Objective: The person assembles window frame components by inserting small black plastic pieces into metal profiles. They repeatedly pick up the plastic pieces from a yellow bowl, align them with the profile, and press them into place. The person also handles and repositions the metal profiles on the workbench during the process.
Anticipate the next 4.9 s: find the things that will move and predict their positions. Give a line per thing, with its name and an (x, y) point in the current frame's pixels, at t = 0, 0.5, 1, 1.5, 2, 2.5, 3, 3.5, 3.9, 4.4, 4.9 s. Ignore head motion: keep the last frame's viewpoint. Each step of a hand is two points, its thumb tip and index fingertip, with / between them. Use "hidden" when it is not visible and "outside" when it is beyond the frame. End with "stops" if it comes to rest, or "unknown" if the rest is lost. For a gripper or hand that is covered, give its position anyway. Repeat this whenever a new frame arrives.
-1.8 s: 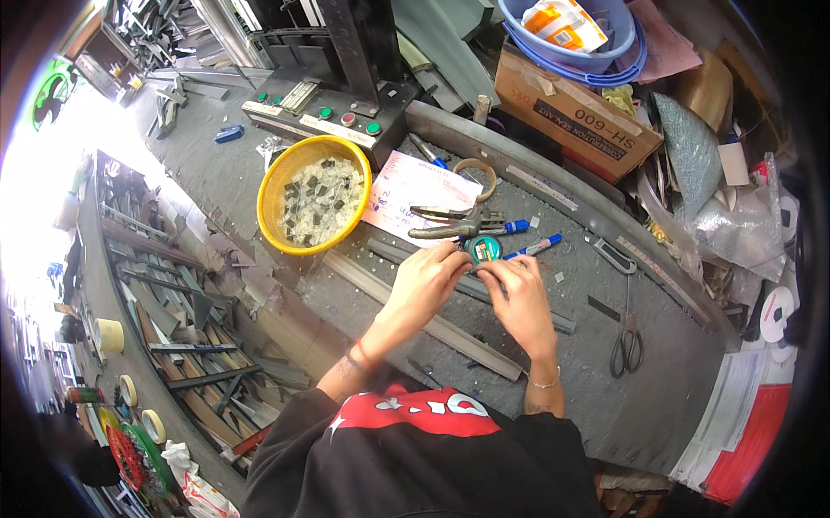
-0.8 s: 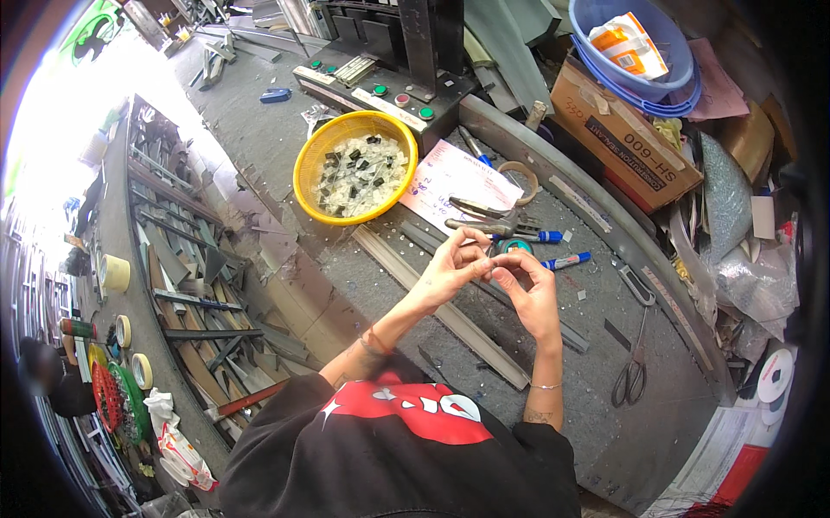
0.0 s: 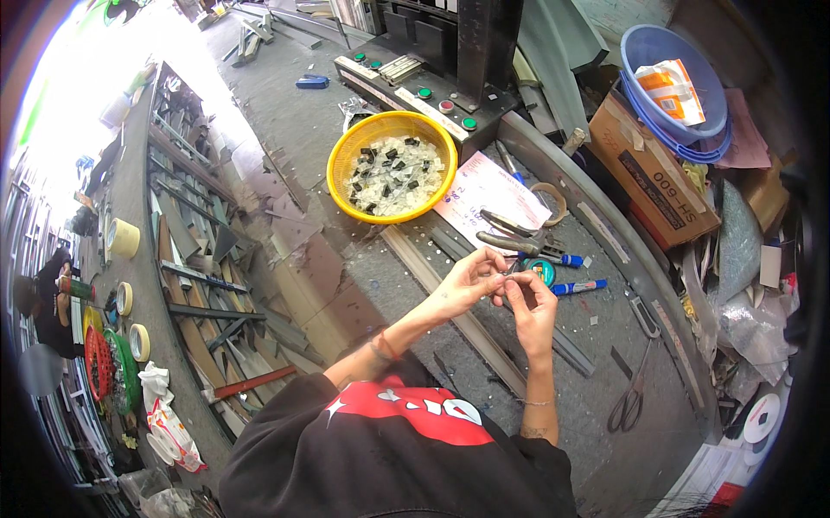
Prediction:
small black plastic piece: (504, 276) (511, 280) (504, 276) (485, 287) (492, 288) (495, 277) (490, 275) (497, 268) (496, 267) (492, 265) (471, 278)
left hand: (502, 278)/(503, 269) (504, 287)/(510, 274) (484, 294)/(495, 285) (462, 293)/(473, 285) (470, 293)/(476, 290) (489, 292)/(483, 283) (482, 270)/(487, 287) (491, 281)/(486, 276) (493, 278)/(487, 271) (487, 275)/(484, 277) (470, 272)/(472, 286)
right hand: (507, 282)/(503, 281) (518, 283)/(513, 280) (506, 277)/(492, 270) (492, 278)/(485, 284) (493, 281)/(486, 276) (497, 282)/(496, 279) (488, 280)/(489, 279) (497, 274)/(494, 276) (495, 275)/(498, 271) (496, 274)/(495, 266) (473, 280)/(474, 279)

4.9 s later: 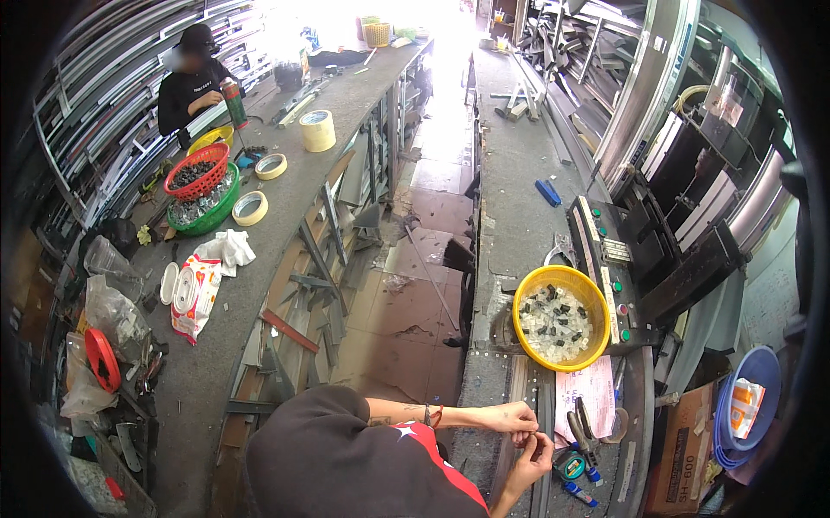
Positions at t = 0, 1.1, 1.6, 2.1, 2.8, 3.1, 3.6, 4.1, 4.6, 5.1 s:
small black plastic piece: (533, 433) (530, 435) (530, 435) (545, 440) (539, 452) (538, 449) (531, 460) (509, 470) (485, 480) (461, 488)
left hand: (538, 429)/(527, 438) (518, 438)/(519, 431) (520, 435)/(522, 427) (540, 423)/(542, 442) (536, 444)/(534, 442) (528, 441)/(531, 441) (520, 453)/(525, 459) (535, 451)/(554, 446) (408, 512)/outside (430, 475)/(437, 486)
right hand: (535, 435)/(534, 434) (525, 441)/(532, 441) (522, 440)/(518, 446) (544, 440)/(544, 439) (549, 453)/(537, 463) (544, 459)/(531, 464) (551, 470)/(540, 479) outside outside (409, 489)/(404, 477)

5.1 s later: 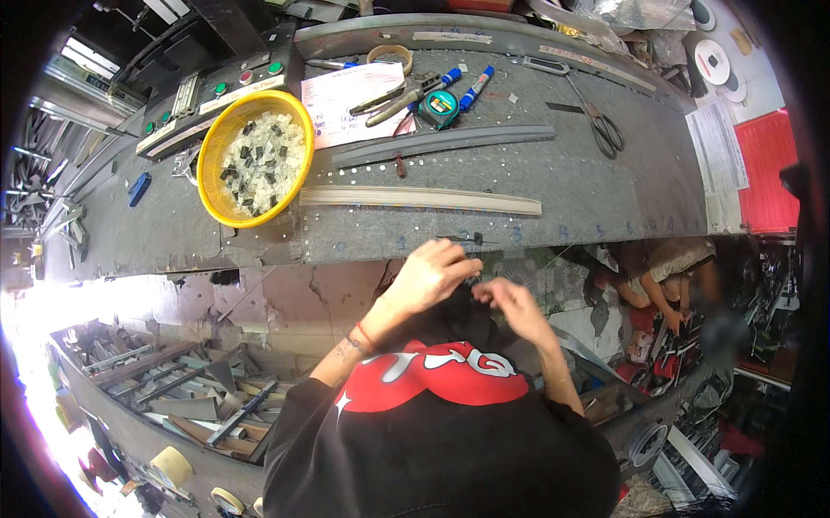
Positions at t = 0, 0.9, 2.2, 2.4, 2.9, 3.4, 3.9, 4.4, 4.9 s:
left hand: (466, 277)/(479, 267) (470, 223)/(476, 197) (461, 349)/(467, 344) (448, 359)/(454, 355) (454, 361)/(461, 360) (456, 366)/(463, 366) (455, 372)/(463, 373) (449, 380)/(459, 381) (439, 378)/(445, 384)
right hand: (488, 293)/(474, 298) (523, 163)/(525, 154) (340, 271)/(331, 267) (339, 283)/(331, 279) (331, 316)/(329, 355) (380, 266)/(368, 283) (421, 403)/(460, 462) (348, 474)/outside (384, 341)/(385, 379)

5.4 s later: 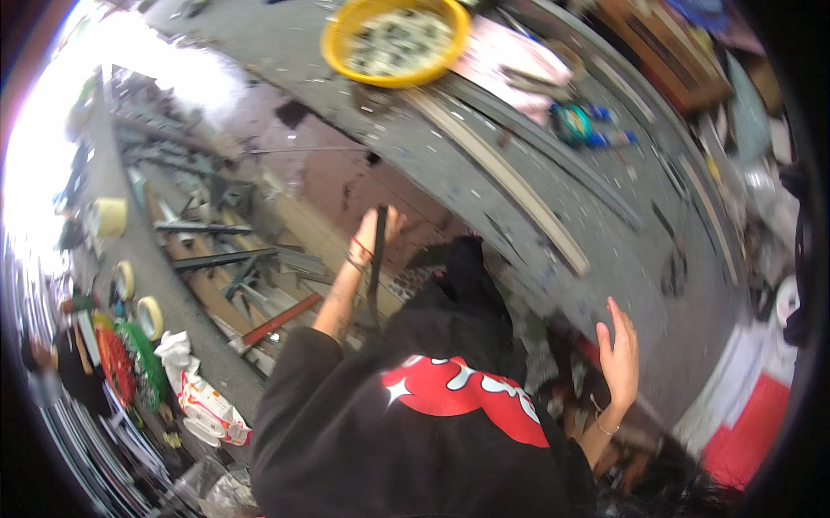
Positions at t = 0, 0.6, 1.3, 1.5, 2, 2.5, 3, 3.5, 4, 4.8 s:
left hand: (403, 229)/(394, 217) (526, 280)/(550, 254) (539, 248)/(547, 234) (537, 254)/(544, 238) (522, 278)/(509, 282) (516, 287)/(504, 287) (526, 269)/(516, 268) (552, 275)/(551, 258) (499, 259)/(520, 256) (534, 223)/(539, 218)
right hand: (604, 325)/(612, 302) (525, 274)/(543, 251) (542, 261)/(539, 260) (539, 269)/(536, 269) (538, 298)/(537, 294) (543, 290)/(541, 287) (533, 275)/(533, 282) (546, 254)/(530, 274) (524, 254)/(519, 254) (537, 236)/(528, 237)

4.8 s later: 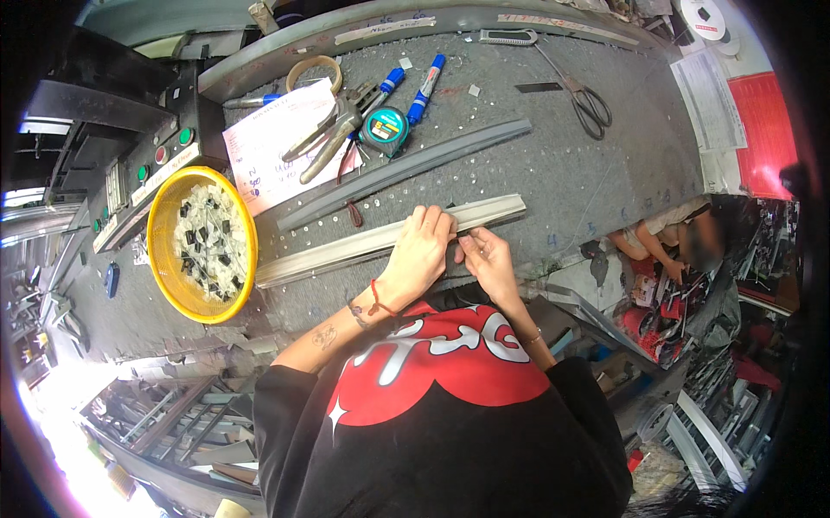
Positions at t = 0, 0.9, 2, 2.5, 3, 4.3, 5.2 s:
beige metal profile: (389, 238) (392, 236) (400, 244) (400, 244) (392, 236) (405, 224) (415, 219)
left hand: (447, 236)/(447, 230) (476, 229)/(454, 226) (457, 213)/(440, 191) (440, 223)/(437, 217) (443, 212)/(435, 203) (451, 214)/(437, 199) (456, 187)/(446, 197)
right hand: (460, 236)/(455, 241) (461, 232)/(450, 238) (475, 270)/(467, 258) (591, 236)/(595, 223) (463, 221)/(447, 212) (462, 226)/(448, 219) (460, 209)/(448, 223)

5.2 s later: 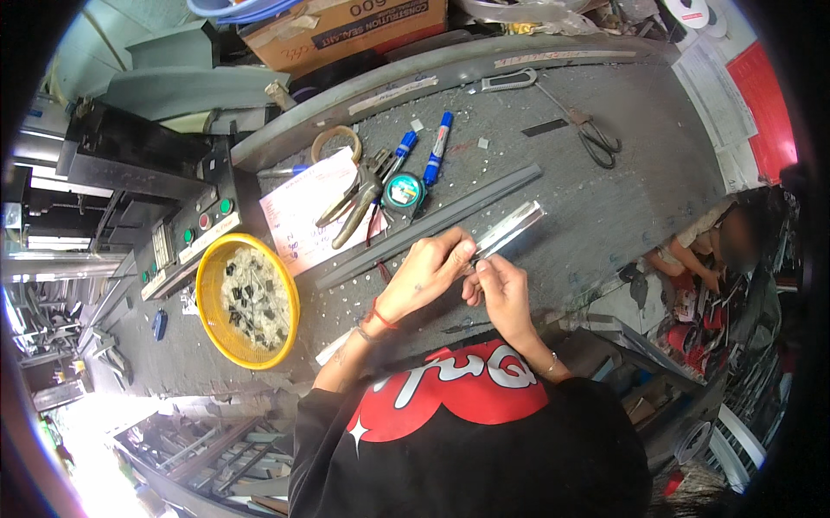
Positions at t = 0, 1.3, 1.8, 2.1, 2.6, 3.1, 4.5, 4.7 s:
beige metal profile: (434, 276) (443, 277) (426, 254) (423, 279) (412, 276) (408, 263) (428, 279) (408, 290)
small black plastic piece: (473, 260) hidden hidden hidden (470, 233) hidden hidden hidden
left hand: (470, 243)/(464, 251) (458, 248)/(444, 265) (439, 220)/(435, 225) (446, 256)/(430, 231) (427, 279)/(415, 260) (424, 258)/(415, 249) (401, 304)/(388, 285) (402, 306)/(390, 286)
right hand: (477, 262)/(468, 275) (446, 260)/(450, 272) (439, 233)/(438, 226) (511, 216)/(508, 226) (490, 255)/(498, 244) (514, 284)/(520, 288) (654, 214)/(665, 215) (476, 217)/(476, 195)

